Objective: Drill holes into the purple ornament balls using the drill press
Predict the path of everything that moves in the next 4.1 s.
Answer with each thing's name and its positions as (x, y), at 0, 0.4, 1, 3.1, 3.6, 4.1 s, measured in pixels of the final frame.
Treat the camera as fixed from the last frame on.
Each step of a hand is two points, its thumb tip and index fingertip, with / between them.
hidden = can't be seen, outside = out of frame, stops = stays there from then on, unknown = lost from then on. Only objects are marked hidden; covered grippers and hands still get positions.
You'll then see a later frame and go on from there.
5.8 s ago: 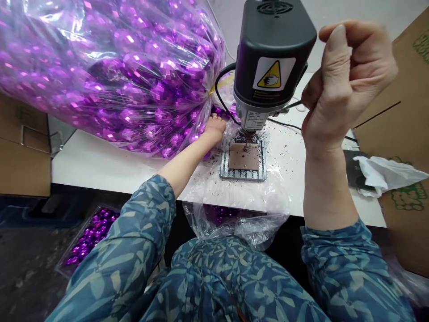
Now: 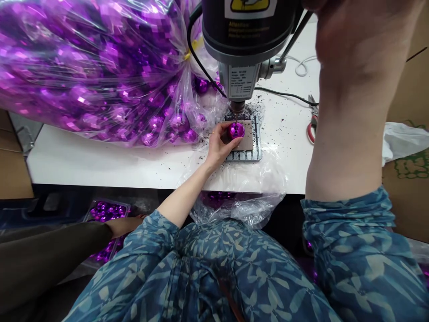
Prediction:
drill press feed lever: hidden hidden (281, 72) (292, 41) (301, 11) (305, 11)
left hand: (242, 138)/(233, 125) (241, 139)/(232, 126) (241, 138)/(233, 124) (219, 186)/(217, 190) unknown

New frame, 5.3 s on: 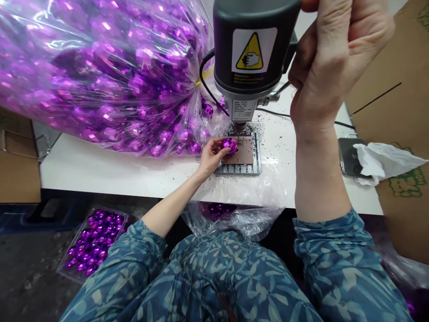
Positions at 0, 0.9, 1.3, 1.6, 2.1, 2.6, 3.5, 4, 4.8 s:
drill press feed lever: (283, 88) (280, 93) (275, 100) (275, 103) (276, 107) (277, 93) (280, 84) (284, 80) (286, 79)
purple ornament ball: (229, 145) (238, 145) (238, 145) (237, 145) (238, 145) (237, 145) (216, 215) hidden hidden
left hand: (231, 147)/(224, 140) (246, 153)/(236, 139) (245, 153)/(236, 140) (245, 153)/(236, 139) (245, 153)/(236, 139) (246, 153)/(236, 140) (221, 230)/(224, 217) (211, 113)/(216, 108) (203, 113)/(206, 112)
right hand: outside/(305, 10) outside/(299, 34) (339, 70)/(293, 84) (319, 89)/(288, 101) (306, 118)/(284, 115) (347, 2)/(296, 48) outside/(306, 13) outside/(308, 14) unknown

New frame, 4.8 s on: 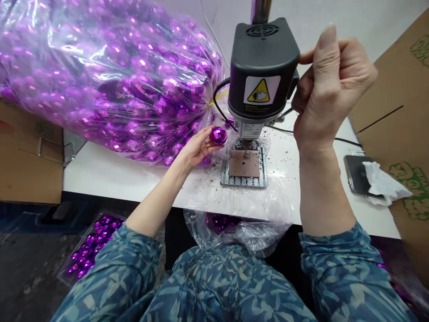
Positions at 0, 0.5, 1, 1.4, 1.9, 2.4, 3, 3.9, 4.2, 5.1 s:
drill press feed lever: (288, 112) (286, 115) (288, 115) (287, 115) (281, 123) (280, 126) (280, 128) (285, 113) (286, 112) (285, 104)
purple ornament ball: (218, 136) (232, 157) (240, 156) (245, 160) (244, 160) (244, 160) (245, 159) (241, 162) (231, 227) hidden
left hand: (214, 130)/(217, 129) (232, 153)/(228, 150) (243, 158)/(235, 151) (248, 169)/(244, 154) (250, 168)/(244, 154) (249, 169)/(242, 154) (250, 169)/(242, 154) (248, 169)/(237, 156) (232, 241)/(236, 232) (234, 130)/(237, 122)
right hand: (361, 26)/(306, 66) (336, 31)/(303, 67) (333, 35)/(302, 66) (335, 40)/(302, 66) (340, 74)/(296, 100) (323, 108)/(295, 115) (315, 129)/(292, 131) (322, 30)/(306, 63) (322, 4)/(307, 63) (323, 6)/(304, 62)

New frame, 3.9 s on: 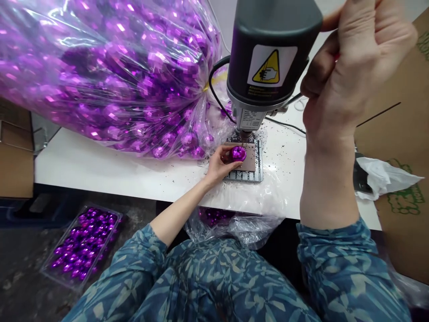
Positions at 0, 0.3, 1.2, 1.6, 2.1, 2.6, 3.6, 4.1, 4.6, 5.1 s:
drill press feed lever: (295, 98) (295, 97) (297, 86) (300, 83) (295, 91) (295, 95) (297, 101) (297, 99) (295, 100) (286, 112)
purple ornament ball: (238, 154) (226, 221) hidden hidden hidden hidden hidden hidden hidden hidden
purple ornament ball: hidden hidden hidden hidden (208, 140) (215, 152) (233, 151) (239, 149) stops
left hand: (244, 161)/(233, 148) (226, 235)/(230, 226) (230, 119)/(233, 110) unknown

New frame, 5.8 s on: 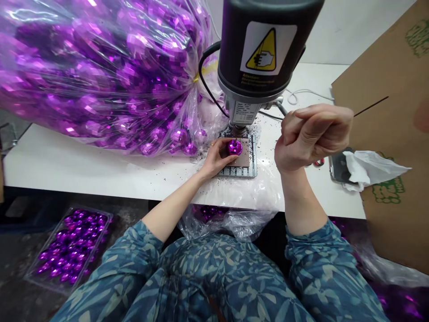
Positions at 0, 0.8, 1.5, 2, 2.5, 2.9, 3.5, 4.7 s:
drill press feed lever: (282, 109) (289, 92) (286, 90) (288, 84) (289, 83) (289, 86) (291, 88) (289, 91)
purple ornament ball: hidden hidden hidden hidden hidden (201, 136) (222, 146) (234, 148)
left hand: (240, 156)/(233, 142) (240, 156)/(231, 142) (214, 224)/(223, 220) (225, 110)/(228, 102) unknown

